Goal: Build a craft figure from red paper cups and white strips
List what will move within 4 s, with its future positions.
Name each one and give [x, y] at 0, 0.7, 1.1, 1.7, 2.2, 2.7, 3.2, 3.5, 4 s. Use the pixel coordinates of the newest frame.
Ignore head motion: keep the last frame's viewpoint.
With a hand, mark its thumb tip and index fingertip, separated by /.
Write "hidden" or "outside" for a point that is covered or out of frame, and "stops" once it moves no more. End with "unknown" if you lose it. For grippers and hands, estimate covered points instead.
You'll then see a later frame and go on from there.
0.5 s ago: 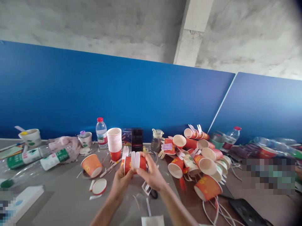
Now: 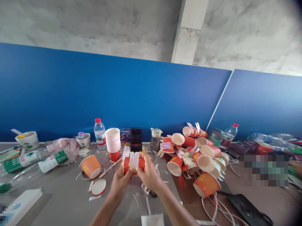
red paper cup with one pair of white strips: [134, 163] [136, 164] [137, 163] [137, 161] [146, 166] [159, 182] [160, 182] [159, 201] [159, 201]
white paper ear strips: [134, 160] [134, 161] [134, 160] [125, 156] [135, 162] [150, 179] [146, 182] hidden hidden
left hand: [138, 164]/[131, 173] [139, 166]/[130, 174] [137, 166]/[129, 174] [128, 164]/[122, 165] [134, 170]/[133, 166] [147, 183]/[140, 188] [143, 176]/[137, 178] [139, 170]/[135, 181] [127, 160]/[124, 164]
right hand: [137, 169]/[136, 155] [137, 169]/[135, 156] [137, 170]/[135, 157] [145, 159]/[144, 152] [150, 163]/[148, 168] [147, 168]/[147, 170] [151, 164]/[148, 166] stops

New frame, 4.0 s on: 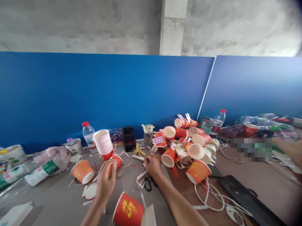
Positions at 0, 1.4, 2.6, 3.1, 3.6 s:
red paper cup with one pair of white strips: [129, 210] [129, 210] [100, 222] [120, 183] [115, 179]
right hand: [146, 160]/[144, 163] [145, 159]/[141, 156] outside/[115, 191] [132, 179]/[131, 162] [135, 168]/[133, 168]

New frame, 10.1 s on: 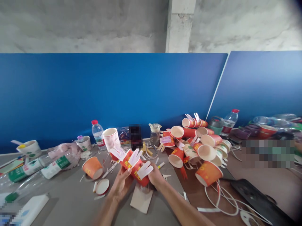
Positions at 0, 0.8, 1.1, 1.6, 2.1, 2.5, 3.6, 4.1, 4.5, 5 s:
red paper cup with one pair of white strips: [142, 173] [130, 167] [129, 167] [128, 167] [128, 168] [130, 169] [134, 167] [132, 163] stops
red paper cup with two pairs of white strips: [131, 161] [117, 157] [116, 157] [115, 157] [116, 158] [119, 158] [129, 154] stops
white paper ear strips: [145, 170] [132, 164] [131, 163] [130, 163] [131, 164] [133, 165] [141, 165] hidden hidden hidden
thin white tape roll: [152, 151] [152, 151] [152, 151] [152, 151] [152, 151] [153, 151] [155, 150] [134, 164] [136, 162] [136, 167]
left hand: [131, 167]/[132, 156] [119, 161]/[117, 153] [119, 162]/[117, 153] [119, 162]/[116, 153] [119, 162]/[117, 153] [121, 161]/[117, 153] [130, 161]/[125, 159] [129, 162]/[130, 164] [133, 170]/[133, 172] [128, 171]/[128, 175]
right hand: [137, 161]/[138, 167] [149, 176]/[144, 175] [153, 165]/[148, 165] [147, 170]/[142, 169] [145, 173]/[139, 170] [154, 160]/[148, 157] [153, 159]/[150, 162] [140, 174]/[133, 175] [141, 180]/[135, 173] [143, 163]/[142, 167]

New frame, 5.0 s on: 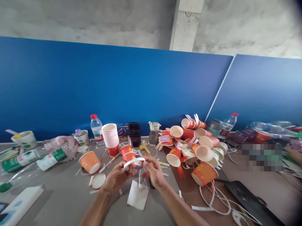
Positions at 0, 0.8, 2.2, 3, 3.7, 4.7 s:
thin white tape roll: [135, 164] [134, 163] [135, 164] [140, 158] [140, 159] [145, 157]
left hand: [126, 167]/[125, 171] [125, 161]/[127, 163] [127, 161]/[128, 161] [131, 161]/[129, 157] [134, 164]/[133, 166] [132, 160]/[129, 165]
right hand: [141, 160]/[140, 164] [140, 165]/[142, 172] [140, 167]/[141, 171] [137, 166]/[136, 173] [137, 168]/[133, 167] [140, 168]/[136, 170]

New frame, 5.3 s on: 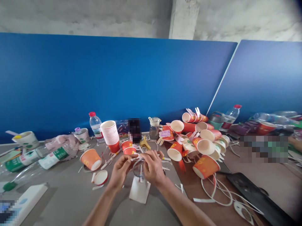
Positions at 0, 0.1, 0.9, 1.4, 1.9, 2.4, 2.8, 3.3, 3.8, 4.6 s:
red paper cup with one pair of white strips: [130, 153] [130, 153] [130, 153] [130, 153] [130, 153] [130, 153] [130, 153] [130, 153] [130, 153] [140, 170]
thin white tape roll: [139, 169] [139, 169] [142, 170] [147, 167] [148, 165] [149, 163] [152, 154] [151, 150] stops
small piece of white tape: hidden hidden hidden [137, 161] [137, 161] [139, 159] [132, 156] [123, 153] [126, 155] hidden
left hand: [132, 157]/[130, 162] [131, 157]/[130, 161] [134, 157]/[130, 161] [136, 160]/[133, 164] [137, 160]/[134, 165] [138, 160]/[134, 166] [129, 152]/[127, 157] [119, 148]/[118, 151] [126, 149]/[126, 159] unknown
right hand: [144, 161]/[137, 155] [143, 162]/[137, 154] [142, 159]/[140, 162] [139, 154]/[143, 158] [139, 152]/[144, 158] [140, 151]/[145, 155] [151, 143]/[153, 147] [152, 149]/[149, 149] [155, 148]/[154, 140] [137, 168]/[140, 150]

